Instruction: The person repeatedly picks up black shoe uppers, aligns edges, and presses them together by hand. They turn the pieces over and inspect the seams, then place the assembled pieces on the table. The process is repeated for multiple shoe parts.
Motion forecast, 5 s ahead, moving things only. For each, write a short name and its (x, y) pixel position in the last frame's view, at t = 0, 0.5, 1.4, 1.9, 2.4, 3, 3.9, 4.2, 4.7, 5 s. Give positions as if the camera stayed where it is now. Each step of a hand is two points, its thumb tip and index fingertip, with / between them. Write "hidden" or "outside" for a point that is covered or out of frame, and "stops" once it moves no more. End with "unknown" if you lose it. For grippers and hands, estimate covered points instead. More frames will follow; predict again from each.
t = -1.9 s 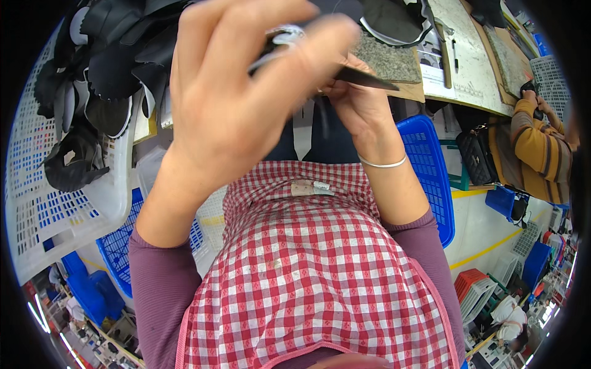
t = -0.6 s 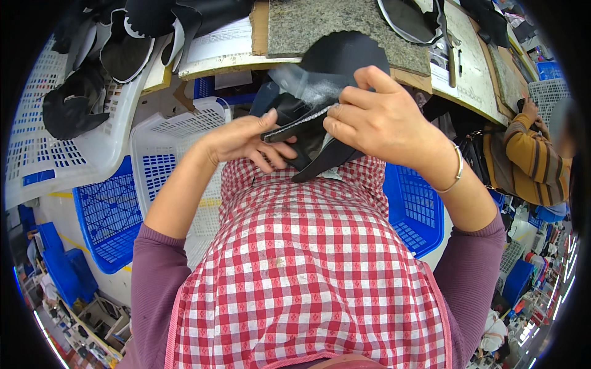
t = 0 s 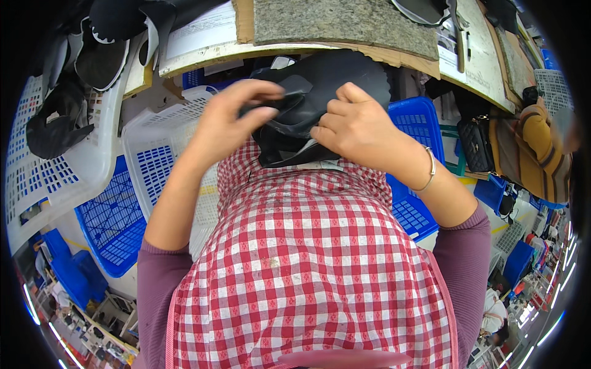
black leather shoe upper: (314, 103) (310, 109) (310, 110) (310, 113) (273, 144) (308, 142) (303, 139) (317, 141) stops
left hand: (270, 108)/(274, 91) (297, 130)/(304, 120) (296, 129)/(303, 120) (299, 129)/(298, 124) (274, 108)/(269, 109) (294, 106)/(297, 110) (291, 107)/(293, 114) (292, 140)/(278, 103) (302, 137)/(289, 86) (303, 137)/(289, 100)
right hand: (328, 135)/(333, 134) (320, 127)/(330, 126) (319, 128)/(332, 134) (341, 118)/(344, 122) (294, 130)/(303, 117) (329, 141)/(329, 132) (309, 144)/(308, 137) (329, 143)/(325, 136) (330, 111)/(313, 104) (332, 116)/(316, 110)

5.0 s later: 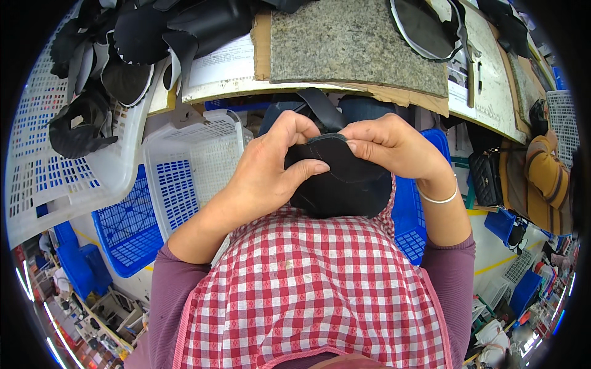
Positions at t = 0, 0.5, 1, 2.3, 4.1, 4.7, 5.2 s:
black leather shoe upper: (337, 168) (334, 168) (327, 170) (317, 159) (315, 144) (312, 145) (309, 143)
left hand: (322, 164)/(313, 133) (310, 155)/(302, 144) (309, 146)/(304, 140) (276, 148)/(289, 117) (308, 169)/(309, 157) (295, 187)/(299, 181) (320, 169)/(327, 164)
right hand: (347, 149)/(334, 142) (325, 168)/(323, 158) (320, 163)/(339, 159) (358, 162)/(354, 140) (362, 179)/(365, 162) (360, 182)/(360, 166) (356, 175)/(357, 165)

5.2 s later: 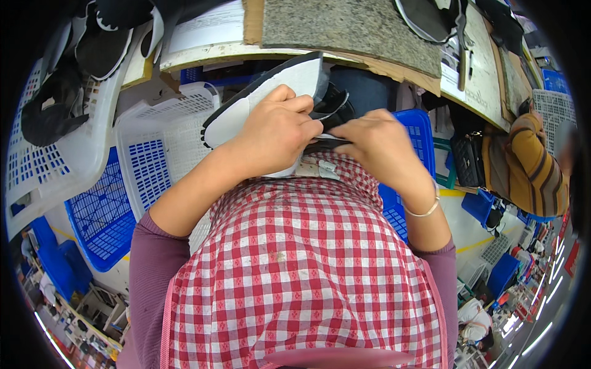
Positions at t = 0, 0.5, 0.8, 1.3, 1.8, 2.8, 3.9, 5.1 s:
black leather shoe upper: (291, 111) (305, 113) (302, 123) (299, 129) (298, 136) (298, 139) (298, 134) (304, 140)
left hand: (303, 140)/(312, 134) (298, 96)/(300, 88) (285, 155)/(301, 144) (290, 115)/(294, 107) (292, 123)/(299, 121) (286, 130)/(292, 122) (306, 139)/(306, 131) (309, 114)/(312, 109)
right hand: (342, 147)/(343, 136) (312, 124)/(312, 114) (317, 121)/(309, 115) (326, 129)/(320, 119) (325, 133)/(325, 123) (317, 124)/(322, 109) (335, 126)/(344, 111) (337, 125)/(349, 107)

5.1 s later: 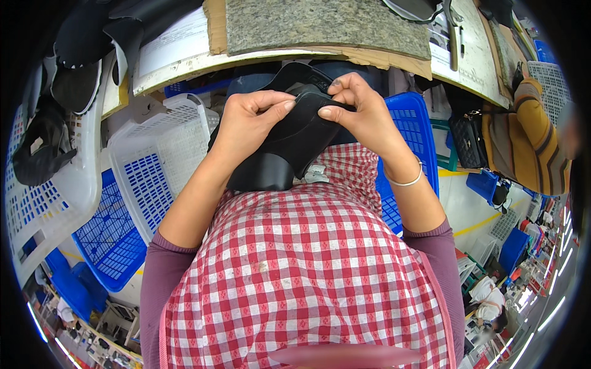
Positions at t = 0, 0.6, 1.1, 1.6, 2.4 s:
black leather shoe upper: (288, 131) (293, 138) (289, 140) (283, 143) (282, 155)
left hand: (290, 104)/(293, 99) (301, 118)/(305, 111) (299, 138)/(299, 130) (297, 150)/(291, 142) (296, 142)/(288, 134)
right hand: (320, 112)/(331, 92) (321, 116)/(325, 107) (313, 125)/(318, 115) (313, 129)/(317, 116) (298, 149)/(307, 130)

